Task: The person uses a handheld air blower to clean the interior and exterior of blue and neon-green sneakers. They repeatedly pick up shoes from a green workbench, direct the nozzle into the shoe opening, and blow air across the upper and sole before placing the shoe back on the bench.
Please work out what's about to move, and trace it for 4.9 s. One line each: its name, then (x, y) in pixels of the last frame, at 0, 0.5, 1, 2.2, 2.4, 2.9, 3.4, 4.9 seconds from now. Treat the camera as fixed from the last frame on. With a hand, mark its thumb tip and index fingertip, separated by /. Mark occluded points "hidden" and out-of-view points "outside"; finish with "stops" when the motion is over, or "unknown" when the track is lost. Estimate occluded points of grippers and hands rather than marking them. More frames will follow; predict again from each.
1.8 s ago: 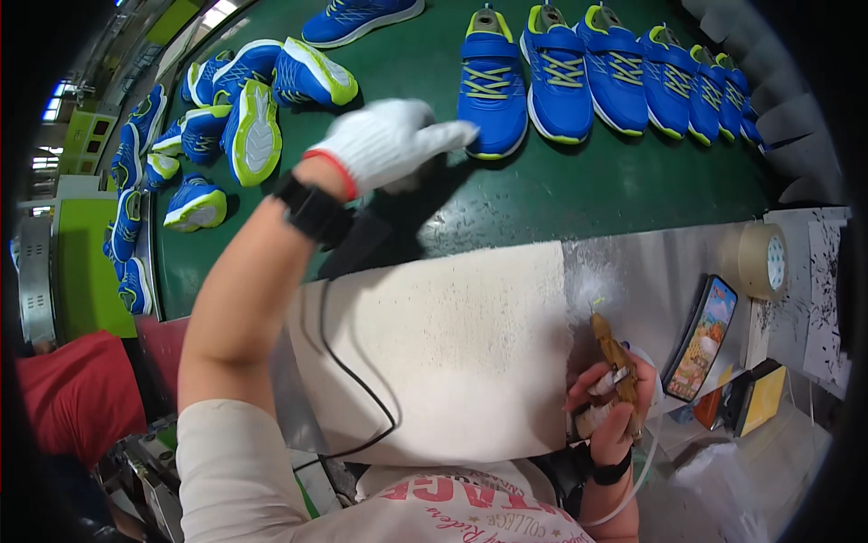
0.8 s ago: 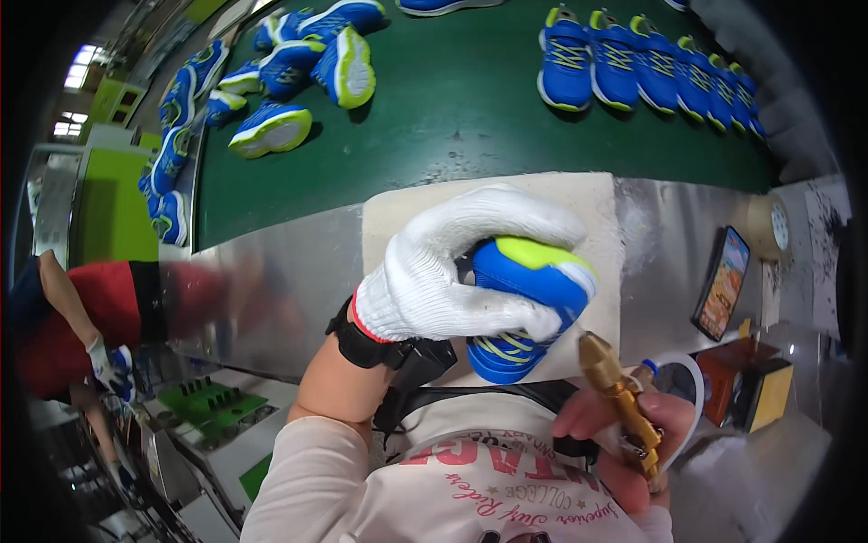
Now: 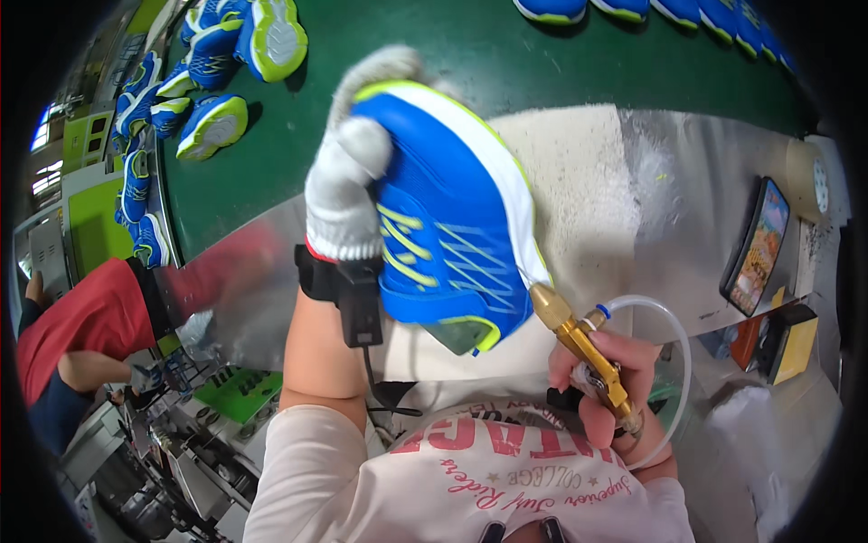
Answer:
brass nozzle tool with hose: (586, 353) (603, 321) (527, 407) (704, 398) (762, 369) (770, 350) (771, 334) (776, 305)
blue and neon-green sneaker: (448, 217) (426, 260) (471, 324) (612, 230) (666, 216) outside outside outside
blue and neon-green sneaker: (275, 34) (275, 34) (275, 34) (275, 34) (275, 34) (275, 34) (287, 12) (321, 284)
left hand: (351, 140)/(408, 62) (282, 243)/(336, 212) (377, 361)/(454, 342) (635, 253)/(657, 285) (486, 200)/(524, 181) outside (280, 35)/outside (237, 317)/(197, 282)
right hand: (596, 464)/(590, 333) (655, 365)/(584, 292) (492, 466)/(523, 383) (660, 464)/(722, 388) (745, 369)/(781, 357) (757, 347)/(788, 335) (755, 337)/(789, 318) (770, 299)/(791, 282)

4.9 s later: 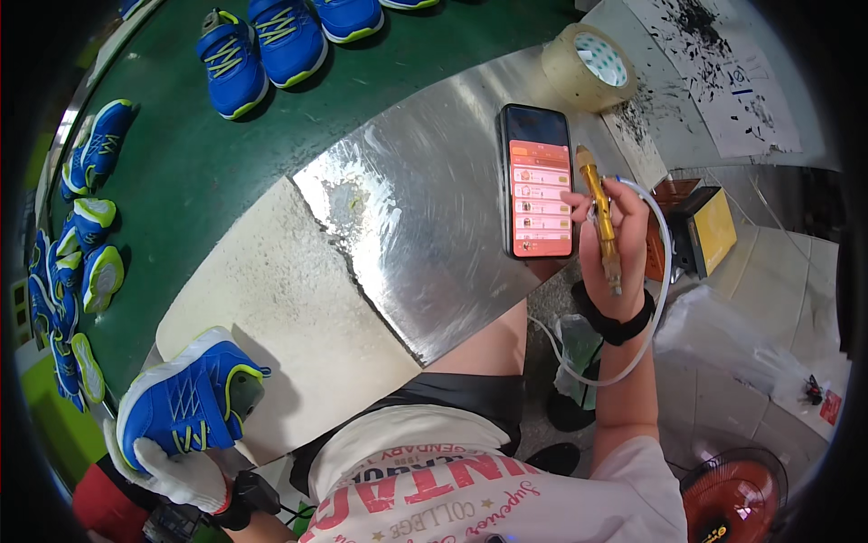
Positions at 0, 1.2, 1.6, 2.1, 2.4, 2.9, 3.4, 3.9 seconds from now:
brass nozzle tool with hose: (601, 220) (627, 222) (457, 327) (416, 298) (363, 462) (346, 373) (357, 382) (366, 361)
blue and neon-green sneaker: (190, 405) (185, 400) (188, 404) (218, 414) (221, 410) (214, 354) (217, 326) (247, 370)
left hand: (134, 438)/(112, 424) (148, 417)/(106, 428) (132, 440)/(112, 405) (144, 456)/(124, 386) (234, 411)/(170, 335) (242, 368)/(220, 258) (144, 298)/(165, 240) (175, 408)/(201, 377)
right hand: (589, 220)/(607, 185) (608, 230)/(633, 192) (441, 345)/(446, 284) (396, 331)/(395, 256) (431, 539)/(353, 428) (422, 512)/(345, 350) (426, 463)/(353, 361) (413, 380)/(371, 359)

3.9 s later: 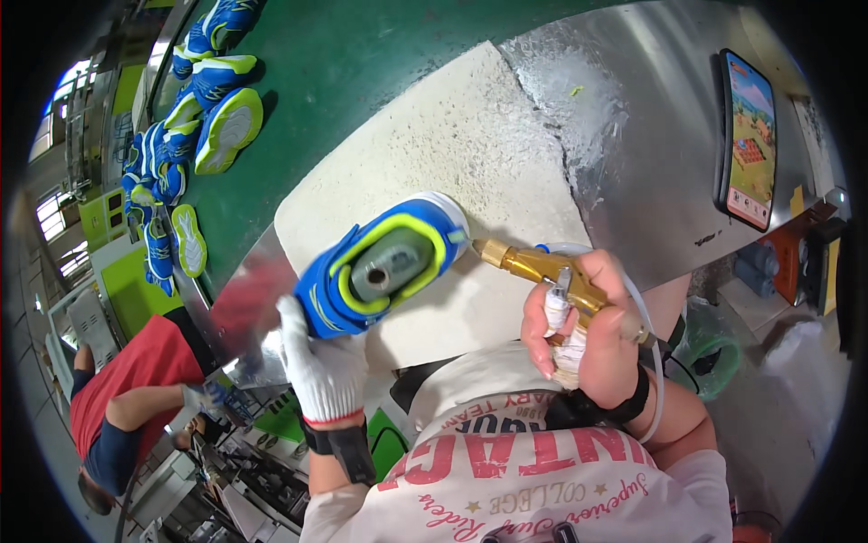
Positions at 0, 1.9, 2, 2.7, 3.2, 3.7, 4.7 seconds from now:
brass nozzle tool with hose: (559, 281) (651, 176) (650, 175) (629, 184) (617, 197) (485, 432) (545, 291)
blue and neon-green sneaker: (382, 265) (350, 44) (347, 26) outside stops
blue and neon-green sneaker: (228, 129) (228, 129) (228, 129) (220, 131) (214, 202) (259, 372) (345, 219)
left hand: (277, 299)/(320, 266) (299, 94)/(350, 78) (299, 70)/(351, 56) (242, 144)/(222, 120) (152, 248)/(156, 227) (366, 352)/(313, 221) (223, 175)/(271, 133)
right hand: (623, 320)/(555, 280) (645, 200)/(636, 164) (642, 191)/(632, 158) (619, 212)/(609, 168) (589, 227)/(607, 154) outside/(514, 431) (607, 378)/(554, 280)

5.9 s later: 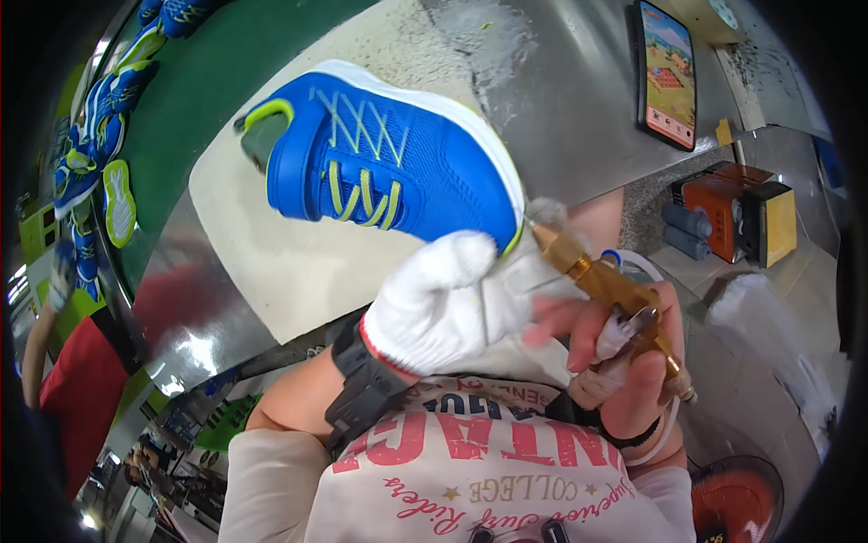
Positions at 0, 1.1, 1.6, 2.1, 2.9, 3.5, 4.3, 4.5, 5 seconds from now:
brass nozzle tool with hose: (613, 301) (715, 172) (615, 144) (544, 123) (446, 206) (453, 218) (433, 302) (482, 331) (639, 273)
blue and neon-green sneaker: (387, 163) outside outside stops
blue and neon-green sneaker: (190, 14) (190, 14) (179, 24) (168, 36) (283, 166) (259, 137) (306, 220) (334, 211) (390, 145)
left hand: (475, 238)/(544, 191) (226, 37)/(268, 31) unknown
right hand: (658, 368)/(617, 294) (694, 168)/(724, 137) (593, 183)/(604, 124) (513, 155)/(537, 84) (520, 463)/(456, 169) (537, 360)/(446, 187) (421, 390)/(405, 274) (470, 412)/(459, 300) (669, 376)/(635, 249)

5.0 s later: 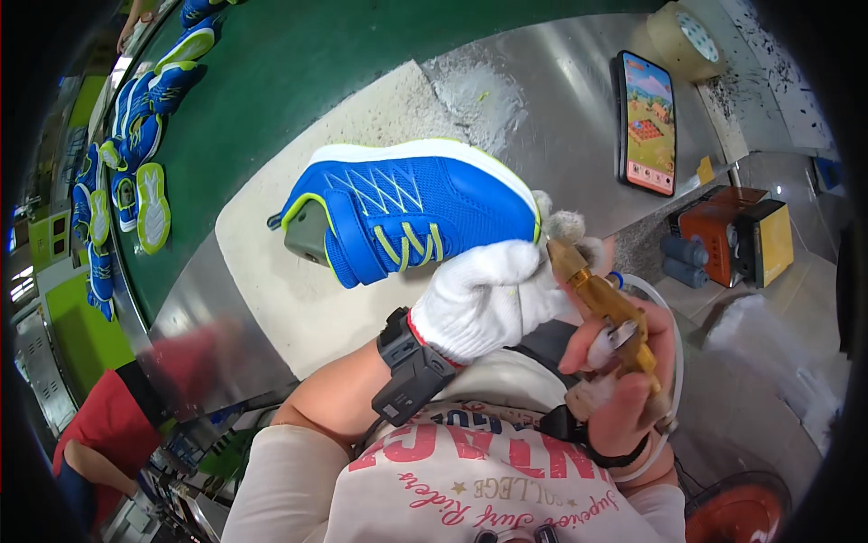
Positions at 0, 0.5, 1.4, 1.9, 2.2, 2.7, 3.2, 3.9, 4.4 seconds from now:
brass nozzle tool with hose: (610, 319) (587, 237) (702, 247) (680, 227) (502, 187) (467, 283) (487, 221) (484, 243) (484, 353)
blue and neon-green sneaker: (407, 213) (372, 137) outside stops
blue and neon-green sneaker: (176, 84) (176, 84) (189, 66) (178, 103) (275, 233) (311, 238) (323, 146) (334, 243) (366, 245)
left hand: (516, 253)/(552, 202) (437, 179)/(468, 174) (190, 75)/(192, 43) (189, 95)/(175, 73) (199, 227)/(208, 184) (366, 256)/(355, 147) (327, 125)/(333, 83) (247, 270)/(282, 252) (335, 310)/(400, 291)
right hand: (633, 401)/(612, 298) (592, 304)/(588, 211) (681, 253)/(718, 224) (644, 225)/(684, 182) (487, 217)/(502, 140) (533, 456)/(478, 245) (547, 360)/(493, 190) (544, 259)/(485, 252) (472, 439)/(470, 343)

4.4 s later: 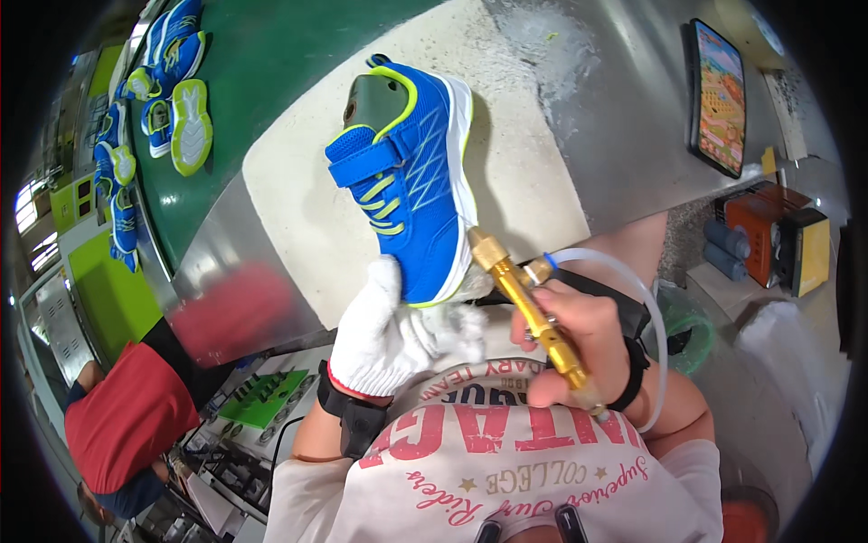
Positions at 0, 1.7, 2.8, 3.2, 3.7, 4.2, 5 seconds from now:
brass nozzle tool with hose: (536, 319) (613, 97) (575, 149) (497, 230) (492, 176) (515, 188) (540, 319)
blue and neon-green sneaker: (411, 183) outside outside outside outside hidden hidden
blue and neon-green sneaker: hidden outside (366, 125) (402, 189) (392, 155) (343, 195) (403, 193)
left hand: (368, 257)/(445, 239) outside (310, 50)/(304, 43) (370, 198)/(339, 79) (286, 78)/(317, 36) (219, 122)/(259, 101) (383, 274)/(455, 244)
right hand: (510, 414)/(521, 305) (617, 134)/(598, 96) (558, 173)/(569, 99) (572, 459)/(505, 199) (549, 342)/(491, 145) (599, 232)/(529, 195) (519, 413)/(526, 305)

